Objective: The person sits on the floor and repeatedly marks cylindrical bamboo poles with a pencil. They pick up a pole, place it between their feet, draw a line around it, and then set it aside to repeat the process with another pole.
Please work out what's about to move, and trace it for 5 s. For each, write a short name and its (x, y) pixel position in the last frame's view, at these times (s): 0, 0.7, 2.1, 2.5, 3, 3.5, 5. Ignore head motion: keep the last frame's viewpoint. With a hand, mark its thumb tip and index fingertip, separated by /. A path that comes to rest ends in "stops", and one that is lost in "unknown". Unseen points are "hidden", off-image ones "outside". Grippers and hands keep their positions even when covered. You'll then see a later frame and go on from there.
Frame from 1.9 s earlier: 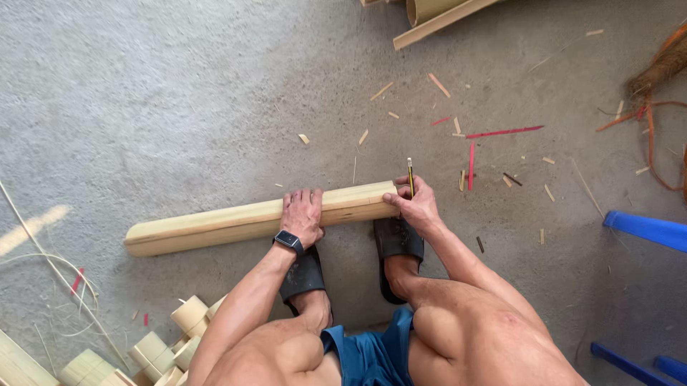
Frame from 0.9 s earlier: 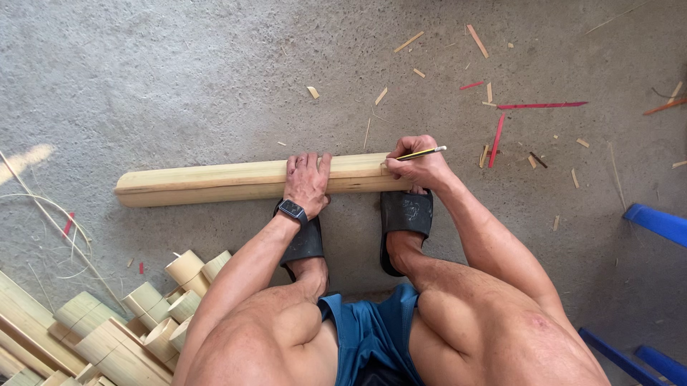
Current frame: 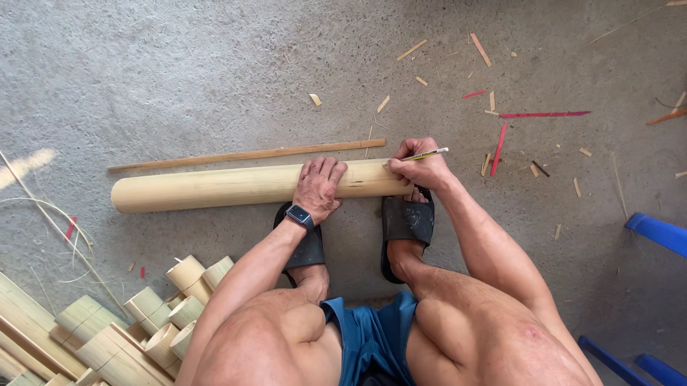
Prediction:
yellow and black pencil: (419, 157) (419, 160) (420, 170) (419, 165) (419, 165) (419, 167) (380, 209)
pale bamboo pole: (262, 186) (257, 182) (262, 188) (257, 194) (259, 193) (261, 191) outside
left hand: (338, 200)/(344, 165) (334, 199)/(342, 165) (329, 193)/(337, 165) (339, 194)/(340, 171) (338, 197)/(339, 171) (336, 193)/(339, 170) outside
right hand: (390, 163)/(397, 164) (389, 170)/(398, 171) (389, 168)/(395, 168) (390, 169)/(397, 172) (389, 168)/(397, 171) (391, 174)/(397, 177) (353, 212)/(357, 213)

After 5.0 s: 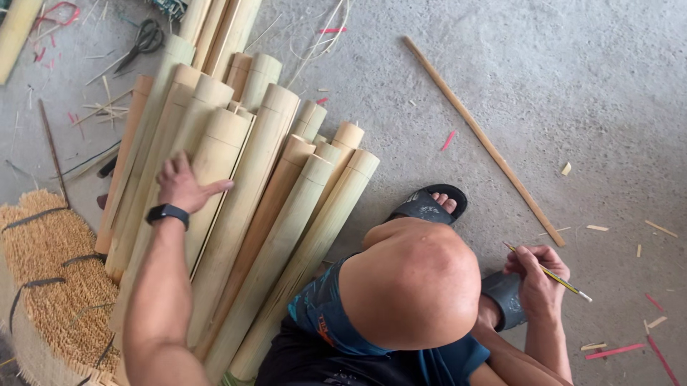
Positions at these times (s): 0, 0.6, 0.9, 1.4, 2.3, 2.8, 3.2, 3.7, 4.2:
yellow and black pencil: (549, 272) (586, 282) (576, 290) (566, 293) (566, 257) (529, 252) (596, 325) (656, 335) (661, 334)
thin bamboo measuring stick: (483, 139) (483, 139) (483, 139) (483, 139) (483, 139) (465, 153) (517, 219) (537, 227) (521, 214)
pale bamboo pole: (193, 220) (263, 152) hidden hidden hidden hidden hidden hidden hidden
tan bamboo pole: hidden hidden outside outside outside (674, 280) (622, 269) (607, 264) (577, 247)
split bamboo half-shell: hidden hidden hidden hidden outside (633, 211) stops
left hand: (232, 185)/(178, 148) (448, 133)/(472, 83) outside outside (513, 123)/(555, 98) (474, 143)/(507, 126) (474, 146)/(504, 136) (451, 150)/(489, 138) (453, 148)/(449, 113)
right hand: (521, 248)/(522, 252) (598, 259)/(573, 259) (580, 282)/(570, 282) (562, 291)/(558, 297) (562, 267)/(570, 259) (534, 271)/(540, 259) (585, 337)/(596, 322) (636, 331)/(650, 321) (644, 323)/(657, 318)

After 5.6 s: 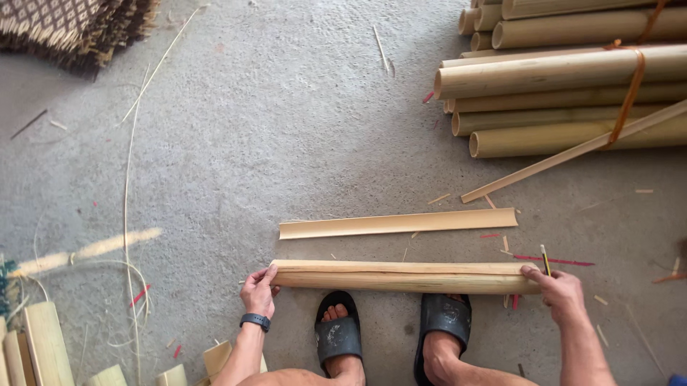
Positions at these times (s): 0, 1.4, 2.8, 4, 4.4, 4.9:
yellow and black pencil: (546, 262) (471, 265) (464, 279) (462, 268) (461, 269) (458, 264)
thin bamboo measuring stick: (399, 270) (318, 270) (319, 254) stops
tan bamboo pole: (406, 279) (327, 271) (322, 272) (325, 283) stops
left hand: (272, 267)/(267, 270) (347, 284)/(360, 259) (365, 266)/(362, 253) (381, 299)/(385, 271) stops
right hand: (524, 269)/(535, 277) (448, 259)/(444, 271) (437, 278)/(442, 279) (436, 276)/(444, 278) (436, 277)/(444, 279) (434, 269)/(440, 271)

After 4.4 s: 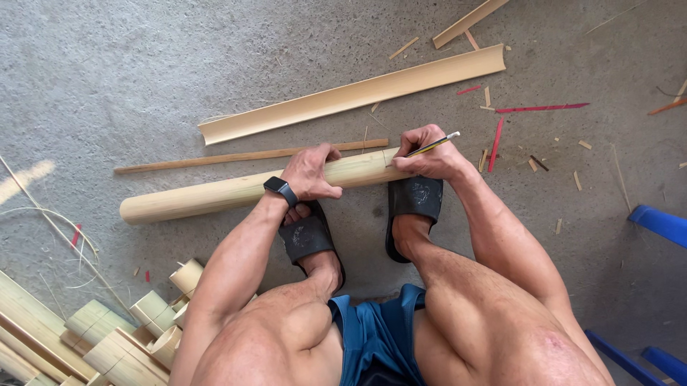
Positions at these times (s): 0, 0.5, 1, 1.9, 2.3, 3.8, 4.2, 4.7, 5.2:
yellow and black pencil: (425, 148) (422, 143) (423, 139) (422, 141) (423, 147) (423, 151) (443, 148) (413, 175) (426, 186)
tan bamboo pole: (266, 188) (264, 184) (269, 185) (268, 186) (263, 183) (261, 179) (249, 186) outside outside
left hand: (337, 191)/(333, 157) (341, 188)/(338, 154) (340, 185)/(346, 152) (346, 187)/(348, 152) (345, 186)/(348, 148) (343, 186)/(349, 147) (330, 186)/(329, 155) (86, 351)/(8, 364) outside
right hand: (396, 162)/(405, 162) (393, 153)/(400, 154) (395, 148)/(400, 149) (396, 156)/(404, 156) (395, 165)/(397, 162) (396, 162)/(403, 160) (409, 149)/(415, 152) (382, 180)/(388, 181) (394, 190)/(399, 190)

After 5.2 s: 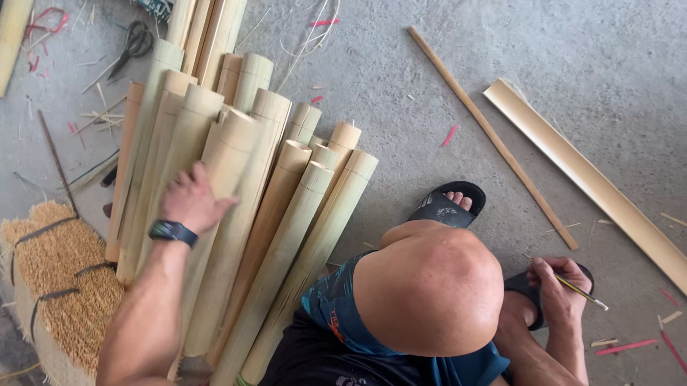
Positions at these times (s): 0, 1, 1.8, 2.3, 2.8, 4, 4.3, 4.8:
yellow and black pencil: (569, 284) (665, 320) (678, 338) (645, 212) (562, 196) (617, 296) (649, 319) (655, 327)
thin bamboo measuring stick: (493, 136) (493, 136) (493, 136) (493, 136) (494, 105) (517, 175) (526, 184) (518, 179)
bamboo pole with dark streaks: hidden outside outside (553, 259) (547, 237) (524, 197) (528, 204) (517, 194)
left hand: (238, 198)/(196, 167) outside (612, 160)/(652, 133) (420, 159)/(459, 142) (447, 120)/(436, 91) (426, 72)/(415, 68) (421, 72)/(414, 68) (412, 64)/(406, 60)
right hand: (537, 259)/(539, 263) (668, 308)/(637, 300) (681, 323)/(648, 313) (640, 225)/(646, 218) (563, 213)/(575, 199) (629, 307)/(621, 276) (639, 309)/(645, 309) (627, 301)/(628, 300)

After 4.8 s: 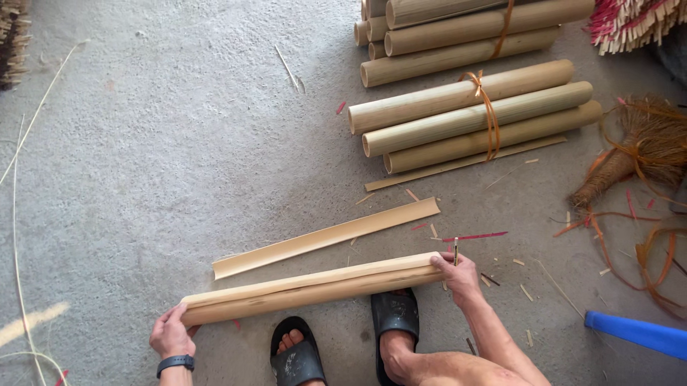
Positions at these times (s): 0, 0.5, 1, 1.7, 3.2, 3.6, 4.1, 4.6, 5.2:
yellow and black pencil: (456, 252) (413, 265) (414, 259) (392, 264) (394, 269) (400, 268) (397, 269) stops
thin bamboo measuring stick: (311, 280) (262, 292) (269, 297) (258, 303) (260, 279) stops
bamboo pole with dark streaks: (317, 291) (266, 299) (272, 302) (267, 305) (266, 302) (272, 305) (271, 307) (277, 311) (275, 312)
left hand: (182, 303)/(176, 305) (313, 315)/(305, 267) (301, 314)/(306, 280) (295, 316)/(300, 283) (317, 289)/(307, 272) (333, 311)/(331, 281) (332, 311)/(330, 282) (334, 315)/(332, 285) (335, 314)/(331, 280)
right hand: (432, 259)/(436, 255) (389, 270)/(391, 264) (403, 246)/(390, 269) (373, 270)/(380, 272) (373, 275)/(379, 276) (378, 274)/(384, 275) (378, 277)/(384, 278) (377, 277)/(384, 278) (375, 271)/(381, 273)

